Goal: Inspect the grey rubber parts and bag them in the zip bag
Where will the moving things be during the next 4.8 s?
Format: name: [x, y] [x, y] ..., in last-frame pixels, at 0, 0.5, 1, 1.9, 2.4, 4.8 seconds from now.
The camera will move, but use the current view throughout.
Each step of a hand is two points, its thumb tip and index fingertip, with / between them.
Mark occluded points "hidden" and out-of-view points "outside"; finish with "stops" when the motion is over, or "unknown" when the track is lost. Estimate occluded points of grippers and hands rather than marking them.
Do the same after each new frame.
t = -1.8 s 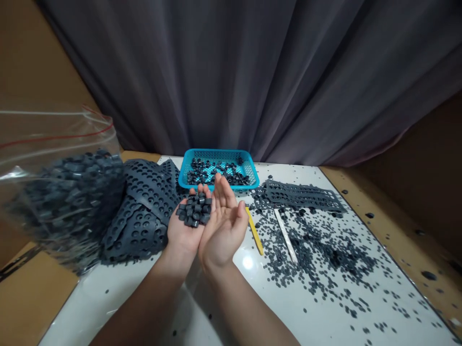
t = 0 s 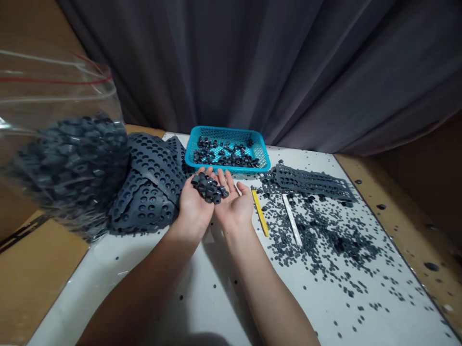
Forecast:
first handful of grey rubber parts: [209, 187] [211, 185] [216, 185] [220, 183] [220, 185] hidden
left hand: [197, 175]/[201, 169] [195, 170]/[206, 157] [189, 170]/[201, 154] [196, 169]/[203, 149] [193, 169]/[204, 149] [193, 160]/[191, 132]
right hand: [237, 183]/[227, 171] [237, 181]/[229, 171] [245, 179]/[234, 166] [253, 178]/[244, 164] [253, 178]/[245, 165] [195, 171]/[187, 165]

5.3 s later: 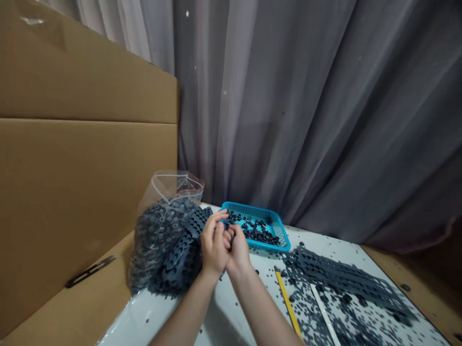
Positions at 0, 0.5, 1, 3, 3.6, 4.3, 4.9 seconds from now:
left hand: [222, 223]/[229, 219] [222, 225]/[228, 225] [219, 226]/[222, 227] [243, 243]/[244, 238] [240, 243]/[246, 236] [246, 247]/[246, 240] [245, 246]/[246, 239]
right hand: [232, 207]/[233, 219] [182, 144]/[179, 161] [238, 192]/[238, 191] [250, 249]/[255, 247] [266, 245]/[270, 243] [260, 252]/[269, 245] [259, 245]/[269, 248]

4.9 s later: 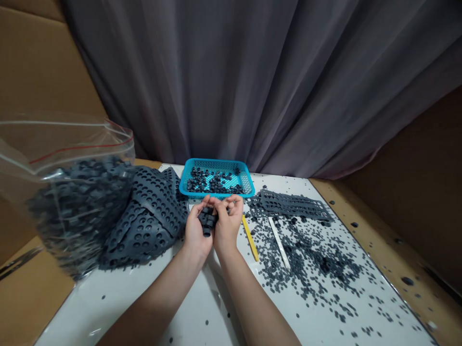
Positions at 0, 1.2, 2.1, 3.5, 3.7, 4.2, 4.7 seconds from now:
left hand: [205, 205]/[206, 197] [208, 204]/[206, 186] [196, 205]/[197, 179] [182, 200]/[190, 178] [186, 201]/[190, 179] [191, 207]/[194, 179] [188, 203]/[194, 181]
right hand: [219, 201]/[230, 202] [215, 206]/[217, 195] [235, 218]/[232, 194] [245, 210]/[232, 190] [245, 210]/[234, 191] [244, 211]/[236, 193] [242, 212]/[235, 193]

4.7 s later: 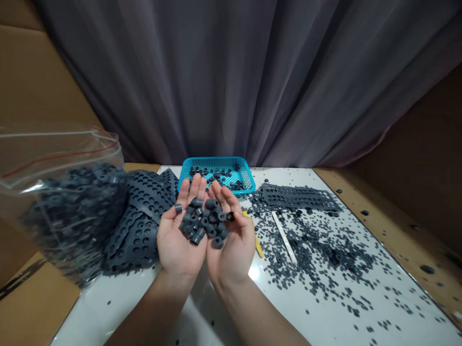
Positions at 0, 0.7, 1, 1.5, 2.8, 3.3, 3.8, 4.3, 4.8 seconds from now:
left hand: [180, 205]/[184, 181] [181, 209]/[185, 184] [183, 209]/[186, 183] [183, 205]/[183, 216] [176, 204]/[179, 206] [194, 199]/[203, 204] [179, 203]/[184, 201] [182, 208]/[183, 199] [200, 210]/[194, 206]
right hand: [236, 210]/[228, 190] [236, 209]/[228, 192] [237, 209]/[229, 192] [238, 209]/[229, 192] [236, 205]/[222, 192] [222, 208]/[217, 195] [228, 205]/[222, 193] [230, 205]/[224, 194] [232, 207]/[224, 195]

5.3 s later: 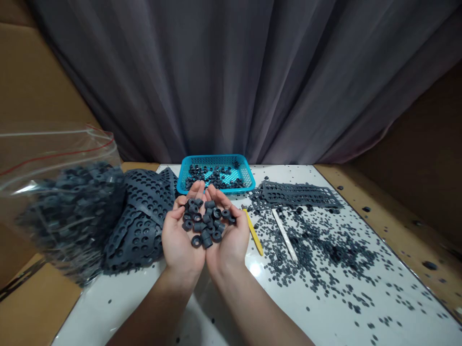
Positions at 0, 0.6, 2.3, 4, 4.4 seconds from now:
second handful of grey rubber parts: [206, 222] [205, 222] [210, 219] [253, 207] [234, 210]
left hand: [185, 206]/[185, 206] [174, 204]/[180, 196] [199, 200]/[199, 178] [236, 201]/[233, 197] [246, 211]/[248, 209]
right hand: [232, 206]/[222, 194] [235, 209]/[224, 192] [210, 208]/[202, 209] [255, 192]/[258, 204] [244, 193]/[245, 203]

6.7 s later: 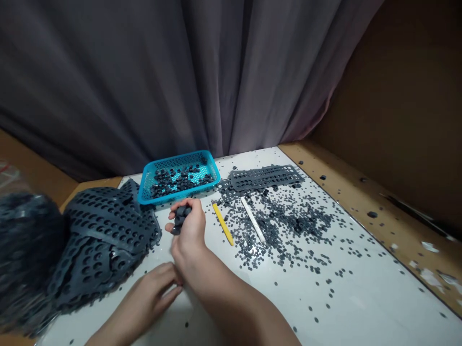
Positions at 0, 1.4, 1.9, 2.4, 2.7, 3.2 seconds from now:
second handful of grey rubber parts: [181, 218] hidden [189, 212] [171, 227] [163, 234] [143, 212]
left hand: [177, 284]/[180, 285] [155, 212]/[159, 214] outside [148, 252]/[153, 251] [156, 232]/[160, 224] [92, 263]/[96, 257]

